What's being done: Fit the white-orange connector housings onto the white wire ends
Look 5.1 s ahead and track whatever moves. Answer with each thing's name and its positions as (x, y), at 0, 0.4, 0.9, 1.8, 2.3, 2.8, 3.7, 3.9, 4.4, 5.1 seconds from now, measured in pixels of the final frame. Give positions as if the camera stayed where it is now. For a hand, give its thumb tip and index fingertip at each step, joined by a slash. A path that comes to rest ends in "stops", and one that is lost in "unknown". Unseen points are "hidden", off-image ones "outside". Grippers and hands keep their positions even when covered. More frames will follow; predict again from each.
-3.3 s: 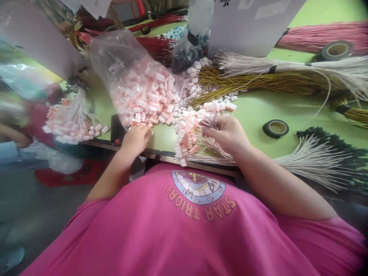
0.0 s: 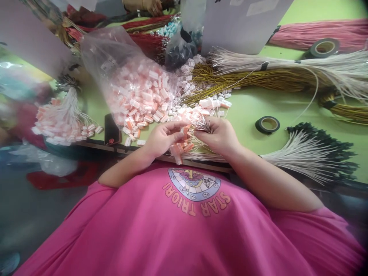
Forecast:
white-orange connector housing: hidden hidden hidden (155, 136) (184, 129) (186, 131) hidden hidden hidden hidden
white-orange connector housing: hidden hidden hidden hidden hidden hidden hidden (162, 125) (175, 130) (196, 120)
left hand: (188, 134)/(187, 126) (189, 136)/(189, 127) (191, 136)/(192, 132) (159, 140)/(158, 134) (188, 133)/(189, 124) (189, 137)/(192, 131) (147, 123)/(150, 119) (162, 128)/(165, 122) (179, 135)/(178, 125) (197, 126)/(198, 120)
right hand: (197, 133)/(200, 134) (198, 132)/(203, 135) (195, 133)/(202, 138) (197, 128)/(200, 134) (198, 132)/(203, 137) (197, 134)/(205, 139) (197, 129)/(197, 126) (206, 119)/(199, 122) (199, 137)/(200, 135) (198, 124)/(197, 129)

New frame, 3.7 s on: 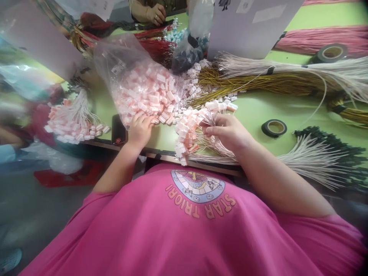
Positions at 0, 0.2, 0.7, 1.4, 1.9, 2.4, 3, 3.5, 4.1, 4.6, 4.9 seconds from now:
white-orange connector housing: hidden (169, 125) (181, 131) (202, 121) (200, 123) (199, 123) (199, 126) (201, 118) hidden hidden hidden
white-orange connector housing: hidden hidden hidden hidden hidden hidden hidden hidden hidden (158, 115) (186, 131)
left hand: (153, 124)/(157, 120) (169, 128)/(172, 123) (186, 135)/(185, 126) (203, 127)/(204, 122) (199, 129)/(202, 125) (200, 128)/(202, 126) (197, 130)/(201, 130) (200, 125)/(201, 124) (156, 125)/(156, 117) (162, 121)/(164, 119) (187, 133)/(190, 129)
right hand: (204, 130)/(203, 127) (213, 120)/(206, 123) (205, 138)/(207, 136) (205, 126)/(203, 130) (202, 128)/(202, 132) (202, 125)/(201, 131) (201, 126)/(199, 131) (206, 124)/(207, 132) (195, 149)/(195, 154) (198, 134)/(201, 137) (200, 136)/(201, 138)

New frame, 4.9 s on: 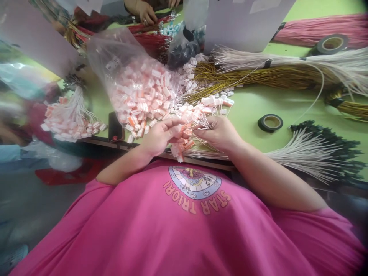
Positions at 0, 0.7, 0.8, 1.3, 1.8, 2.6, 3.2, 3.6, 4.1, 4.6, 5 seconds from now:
white-orange connector housing: (181, 127) (187, 132) (187, 130) hidden hidden hidden hidden hidden hidden hidden hidden
white-orange connector housing: hidden hidden hidden hidden (162, 112) (186, 126) (187, 128) (188, 129) hidden hidden hidden
white-orange connector housing: hidden hidden hidden hidden hidden hidden hidden hidden hidden (181, 133) (187, 127)
left hand: (181, 128)/(185, 125) (189, 134)/(191, 129) (188, 133)/(191, 129) (178, 128)/(180, 121) (164, 117)/(164, 116) (187, 130)/(192, 124) (189, 132)/(192, 126) (187, 132)/(191, 127) (155, 124)/(155, 122) (182, 133)/(184, 138) (190, 131)/(190, 123)
right hand: (194, 131)/(195, 134) (192, 133)/(195, 137) (192, 132)/(195, 138) (194, 128)/(198, 131) (200, 123)/(204, 129) (198, 129)/(200, 134) (197, 130)/(203, 135) (194, 130)/(200, 136) (199, 122)/(199, 124) (200, 126)/(201, 127) (202, 128)/(206, 129)

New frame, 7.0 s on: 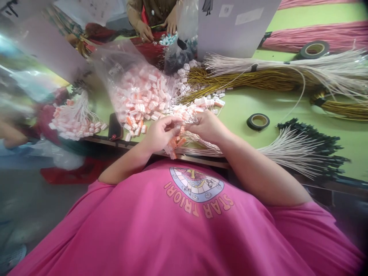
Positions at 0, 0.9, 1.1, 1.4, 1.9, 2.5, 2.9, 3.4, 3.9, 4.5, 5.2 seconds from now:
left hand: (180, 128)/(182, 122) (180, 129)/(181, 122) (181, 129)/(182, 123) (182, 131)/(185, 126) (179, 132)/(182, 131) (141, 111)/(142, 106) (142, 111)/(142, 106) (182, 133)/(180, 124) (184, 131)/(185, 125) (181, 131)/(183, 128) (185, 131)/(187, 131)
right hand: (185, 128)/(193, 131) (189, 129)/(197, 130) (187, 128)/(196, 131) (182, 128)/(188, 132) (179, 129)/(182, 134) (190, 118)/(197, 125) (192, 125)/(193, 126) (186, 129)/(188, 129) (187, 129)/(191, 132) (187, 129)/(195, 133) (182, 130)/(185, 134)

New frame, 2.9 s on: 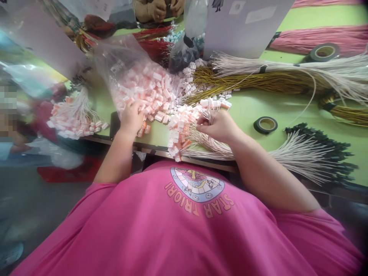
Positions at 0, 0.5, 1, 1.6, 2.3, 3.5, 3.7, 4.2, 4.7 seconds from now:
white-orange connector housing: hidden hidden hidden hidden hidden (161, 125) (180, 133) (184, 130) (186, 130)
left hand: (145, 110)/(145, 106) (189, 136)/(187, 126) (191, 133)/(193, 127) (188, 133)/(190, 130) (192, 133)/(194, 134) (165, 128)/(162, 125) (185, 136)/(180, 130) (189, 132)/(188, 126) (193, 133)/(190, 128)
right hand: (199, 127)/(200, 128) (193, 131)/(195, 131) (194, 132)/(199, 134) (194, 131)/(203, 136) (189, 132)/(192, 136) (195, 130)/(198, 131) (194, 132)/(198, 132) (196, 132)/(202, 135) (199, 133)/(203, 136)

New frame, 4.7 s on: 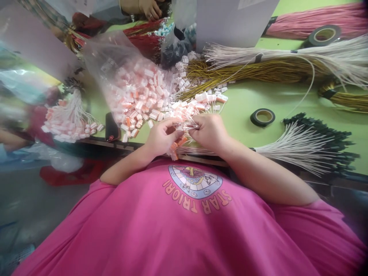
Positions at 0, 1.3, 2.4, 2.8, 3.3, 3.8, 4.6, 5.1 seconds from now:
white-orange connector housing: hidden hidden hidden hidden hidden hidden (153, 117) (173, 130)
left hand: (186, 131)/(184, 125) (185, 129)/(184, 124) (182, 129)/(182, 125) (183, 130)/(182, 130) (183, 133)/(181, 134) (169, 126)/(170, 121) (149, 118)/(152, 113) (172, 134)/(176, 123)
right hand: (194, 129)/(198, 133) (192, 127)/(201, 130) (189, 127)/(200, 130) (192, 130)/(195, 132) (190, 131)/(193, 133) (188, 123)/(198, 128) (191, 126)/(198, 128) (189, 128)/(195, 131)

